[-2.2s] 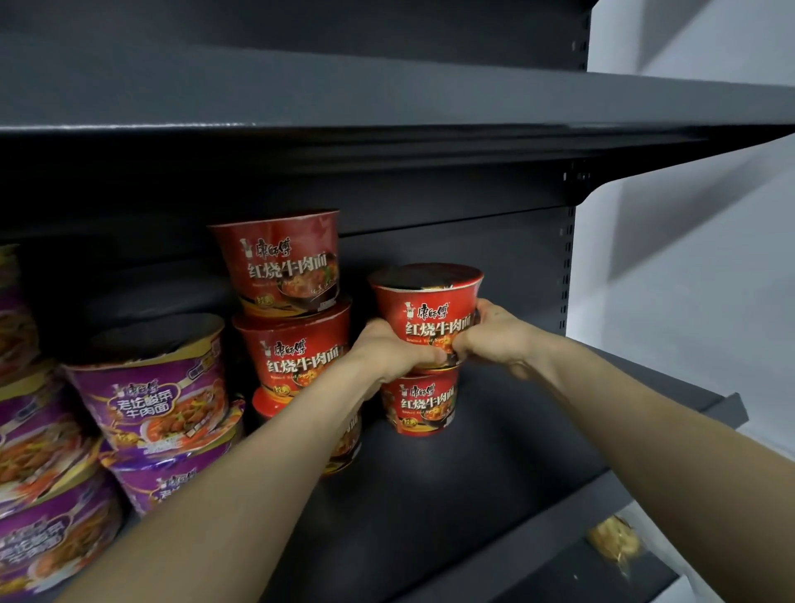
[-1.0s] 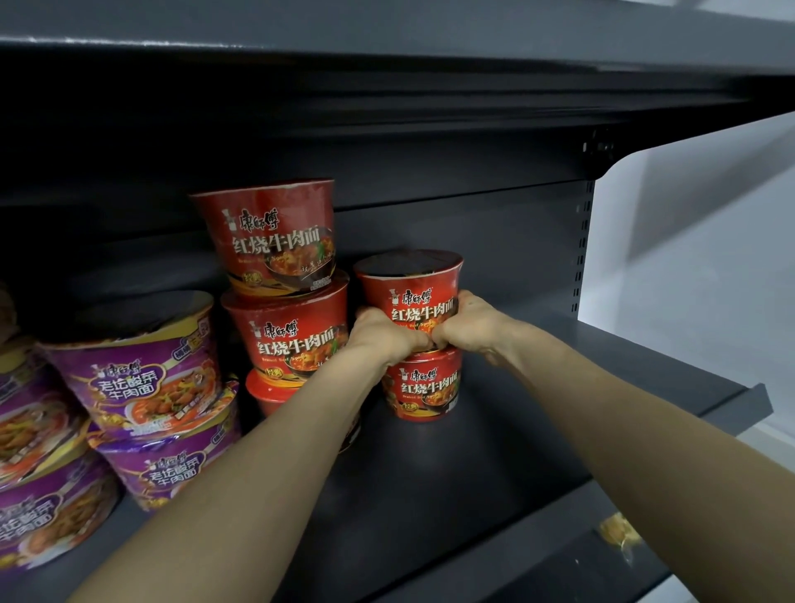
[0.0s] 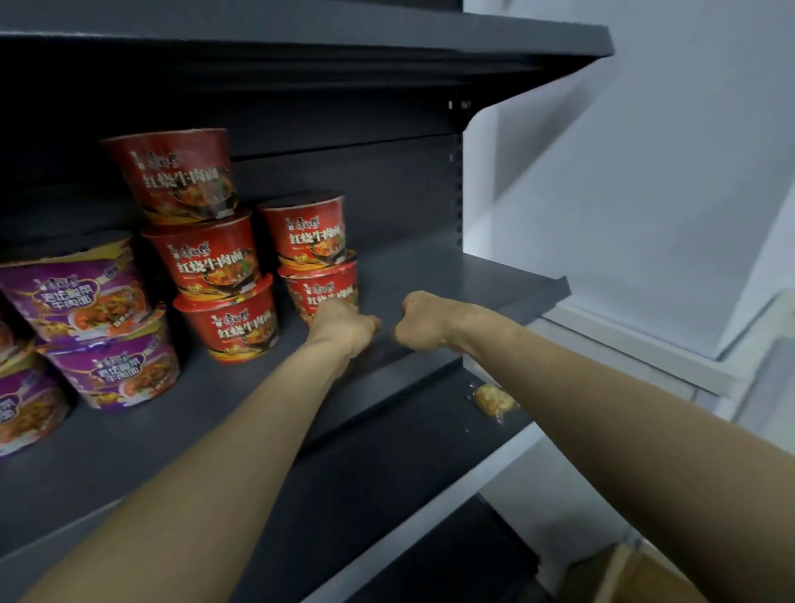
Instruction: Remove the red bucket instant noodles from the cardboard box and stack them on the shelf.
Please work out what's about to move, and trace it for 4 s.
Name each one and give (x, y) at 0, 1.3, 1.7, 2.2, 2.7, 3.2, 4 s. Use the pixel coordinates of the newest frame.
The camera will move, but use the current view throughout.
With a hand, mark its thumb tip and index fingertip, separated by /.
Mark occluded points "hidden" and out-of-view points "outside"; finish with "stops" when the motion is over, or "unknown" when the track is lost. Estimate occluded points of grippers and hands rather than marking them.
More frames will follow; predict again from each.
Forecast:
left hand: (378, 319)/(367, 319) outside outside outside outside outside outside
right hand: (402, 331)/(399, 329) outside outside outside outside outside outside

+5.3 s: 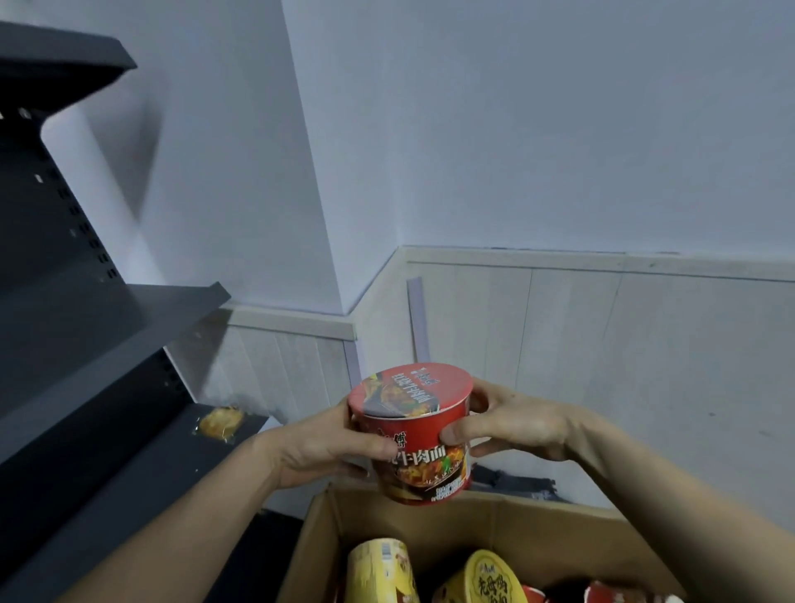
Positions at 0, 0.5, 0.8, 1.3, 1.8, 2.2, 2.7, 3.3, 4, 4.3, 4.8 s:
red instant noodle bucket: (415, 431) (380, 390) (311, 372) (98, 359) outside outside outside outside outside outside outside
left hand: (402, 456)/(410, 406) (365, 426)/(370, 354) (297, 423)/(310, 353) (145, 396)/(146, 351) outside outside outside outside outside outside outside
right hand: (438, 443)/(426, 388) (413, 373)/(399, 344) (354, 343)/(340, 337) (135, 400)/(159, 329) outside outside outside outside outside outside outside

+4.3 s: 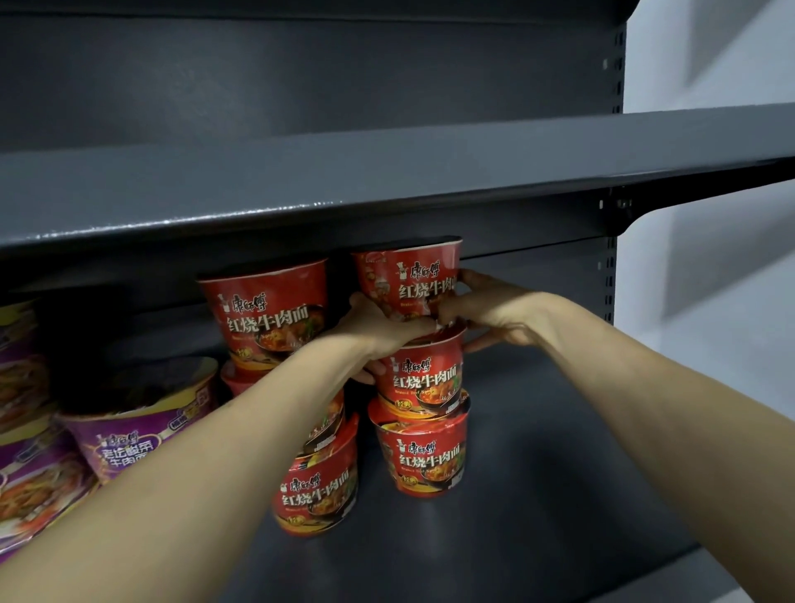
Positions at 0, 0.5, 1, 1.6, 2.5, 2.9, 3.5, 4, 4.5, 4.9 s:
left hand: (440, 316)/(368, 300) (436, 401)/(388, 368) (441, 445)/(389, 400) (445, 431)/(391, 400) (534, 508)/(518, 502) outside unknown
right hand: (436, 324)/(434, 287) (458, 350)/(466, 330) (456, 417)/(441, 384) (436, 422)/(433, 382) (572, 509)/(582, 531) outside unknown

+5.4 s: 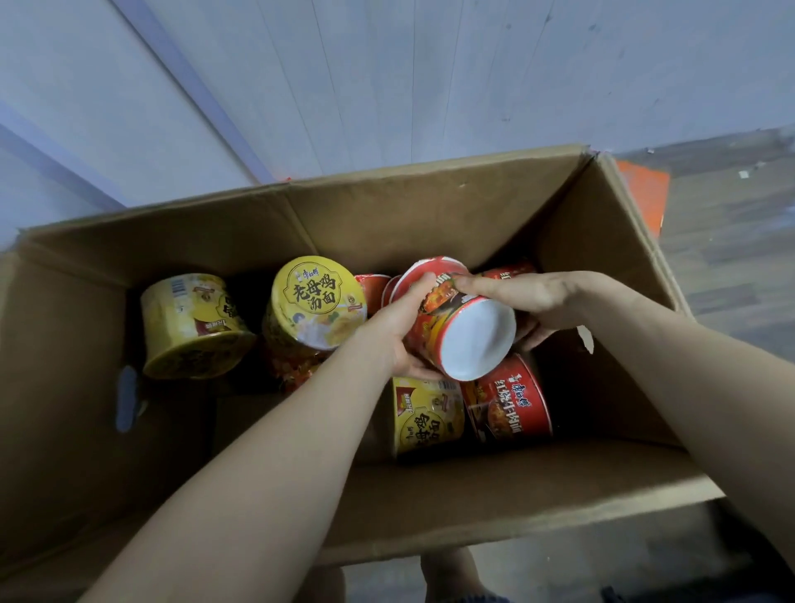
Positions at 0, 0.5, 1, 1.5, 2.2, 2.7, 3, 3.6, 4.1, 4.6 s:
red instant noodle bucket: (452, 318) (369, 302) outside hidden hidden hidden hidden hidden hidden hidden
left hand: (446, 274)/(427, 326) (359, 274)/(366, 300) outside/(74, 193) unknown
right hand: (454, 282)/(470, 309) (378, 315)/(386, 302) (74, 258)/(114, 183) unknown

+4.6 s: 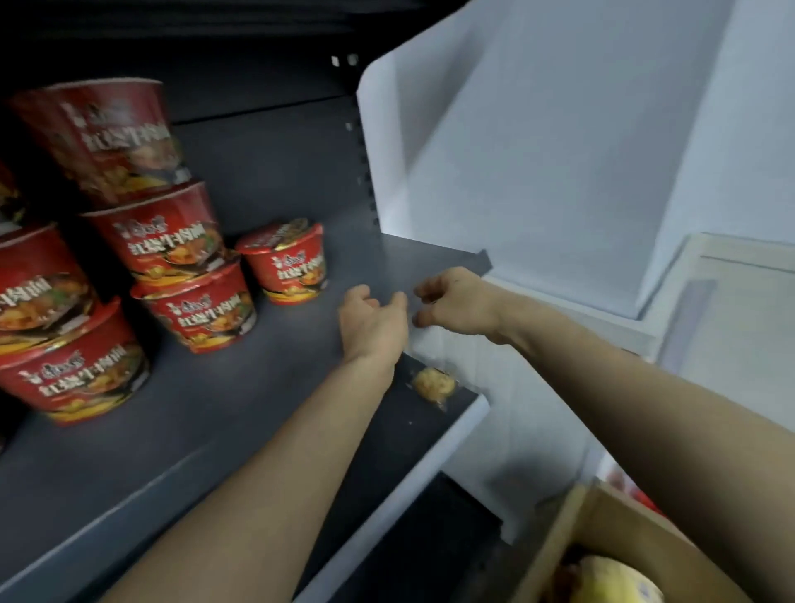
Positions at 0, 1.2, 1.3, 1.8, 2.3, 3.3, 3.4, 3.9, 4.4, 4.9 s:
red instant noodle bucket: outside outside outside outside outside outside outside (572, 417) (298, 292) (262, 215)
left hand: (394, 289)/(361, 282) outside outside outside outside outside outside (612, 439)/(552, 401) (329, 295)/(306, 269) (294, 231)/(246, 207)
right hand: (414, 321)/(417, 290) outside outside outside outside outside outside (628, 419)/(575, 351) (318, 335)/(319, 277) (303, 245)/(283, 205)

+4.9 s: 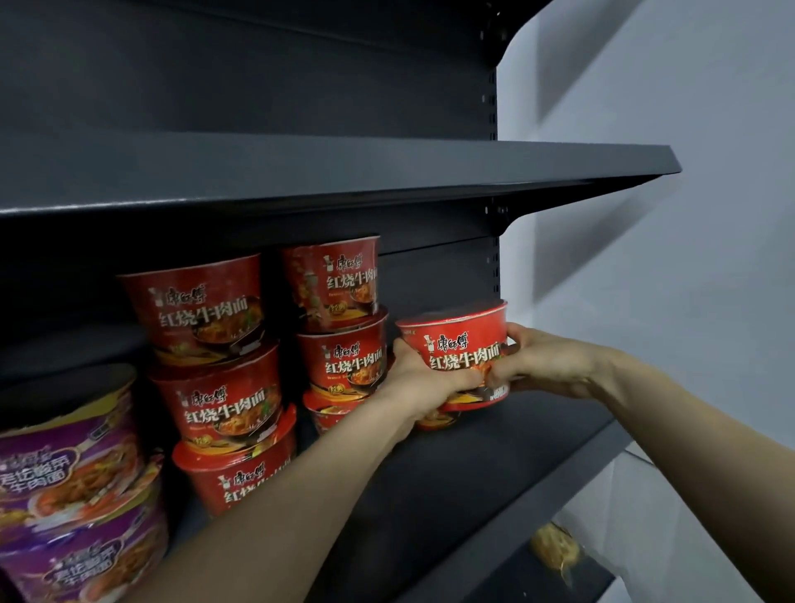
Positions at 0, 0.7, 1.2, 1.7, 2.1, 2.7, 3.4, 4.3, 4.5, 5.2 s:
red instant noodle bucket: (456, 357) (440, 325) (433, 321) (430, 322) (431, 323) (436, 337) hidden hidden hidden hidden
left hand: (485, 376)/(426, 340) (470, 340)/(419, 330) (461, 333)/(425, 333) (457, 334)/(420, 335) (463, 333)/(418, 338) (505, 397)/(508, 395) outside outside outside outside
right hand: (490, 391)/(467, 346) (462, 359)/(451, 323) (449, 358)/(440, 321) (444, 358)/(436, 324) (446, 364)/(441, 330) (519, 422)/(525, 424) outside outside outside outside

